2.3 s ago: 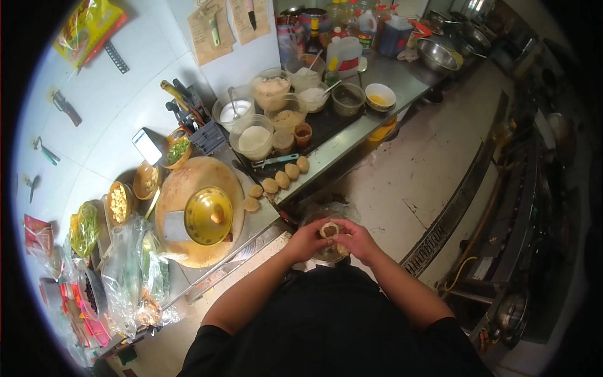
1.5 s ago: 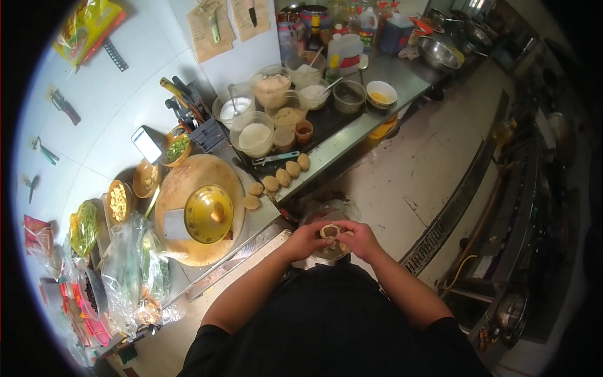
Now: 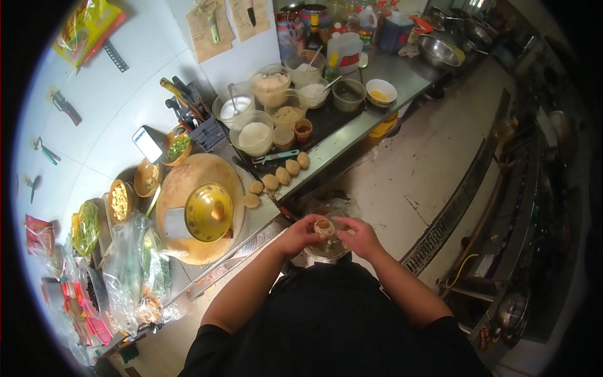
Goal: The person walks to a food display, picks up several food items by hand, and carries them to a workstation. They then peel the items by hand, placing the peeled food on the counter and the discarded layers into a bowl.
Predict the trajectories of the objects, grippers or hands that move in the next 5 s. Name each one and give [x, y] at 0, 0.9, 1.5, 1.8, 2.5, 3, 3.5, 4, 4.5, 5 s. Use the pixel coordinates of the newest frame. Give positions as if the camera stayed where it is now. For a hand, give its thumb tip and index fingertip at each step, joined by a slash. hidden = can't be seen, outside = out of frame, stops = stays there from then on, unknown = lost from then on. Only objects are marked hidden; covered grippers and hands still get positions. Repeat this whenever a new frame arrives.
tan coated egg: hidden [347, 240] [350, 232] [352, 232] [347, 237] [348, 235] [348, 233] [349, 233] [349, 232] [356, 231]
left hand: [324, 237]/[326, 223] [331, 232]/[331, 214] [333, 241]/[334, 226] [332, 241]/[333, 223] [334, 234]/[329, 222] stops

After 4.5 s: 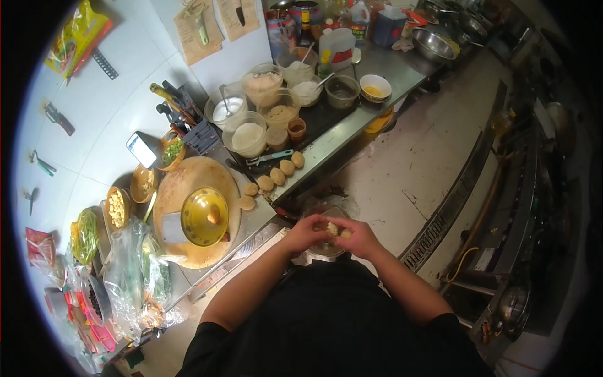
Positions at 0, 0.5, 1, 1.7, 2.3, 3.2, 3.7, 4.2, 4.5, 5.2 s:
salted egg with yellow yolk: [331, 229] [328, 229] [323, 224] [314, 217] [333, 228] [324, 228] [331, 224] [329, 225] stops
tan coated egg: [346, 233] [352, 231] [354, 240] [357, 240] [350, 232] [351, 237] [347, 243] [348, 243] [348, 243] [348, 248]
left hand: [328, 236]/[330, 224] [328, 233]/[331, 222] [317, 224]/[325, 214] [310, 216]/[316, 206] [328, 228]/[330, 217] [315, 223]/[328, 216] [328, 228]/[332, 223] [324, 230]/[330, 221] [323, 230]/[329, 220] [323, 227]/[325, 220]
right hand: [336, 241]/[329, 219] [343, 234]/[338, 216] [350, 230]/[346, 214] [356, 228]/[352, 212] [338, 237]/[336, 219] [335, 241]/[340, 219] [341, 227]/[336, 226] [341, 232]/[340, 232] [342, 231]/[341, 232] [342, 237]/[341, 238]

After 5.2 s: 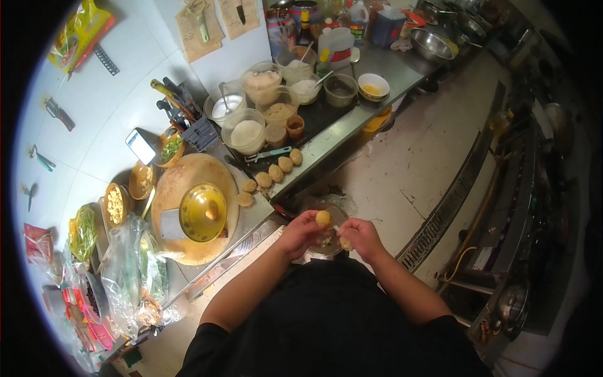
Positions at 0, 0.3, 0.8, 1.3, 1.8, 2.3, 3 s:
salted egg with yellow yolk: [323, 218] [326, 221] [324, 224] [208, 211] [202, 220] stops
tan coated egg: [245, 199] [245, 199] [245, 199] [245, 199] hidden hidden [315, 216]
tan coated egg: [346, 243] [350, 230] [346, 230] [358, 237] [356, 238] [354, 234] [337, 208]
left hand: [321, 223]/[323, 215] [326, 228]/[323, 219] [327, 229]/[323, 222] [239, 209]/[233, 206] [247, 203]/[243, 193] [253, 208]/[251, 206] [303, 209]/[320, 210]
right hand: [339, 232]/[339, 234] [338, 228]/[339, 223] [337, 229]/[339, 226] [354, 224]/[353, 226] [353, 223]/[350, 227] [353, 219]/[350, 225] [335, 214]/[338, 198]

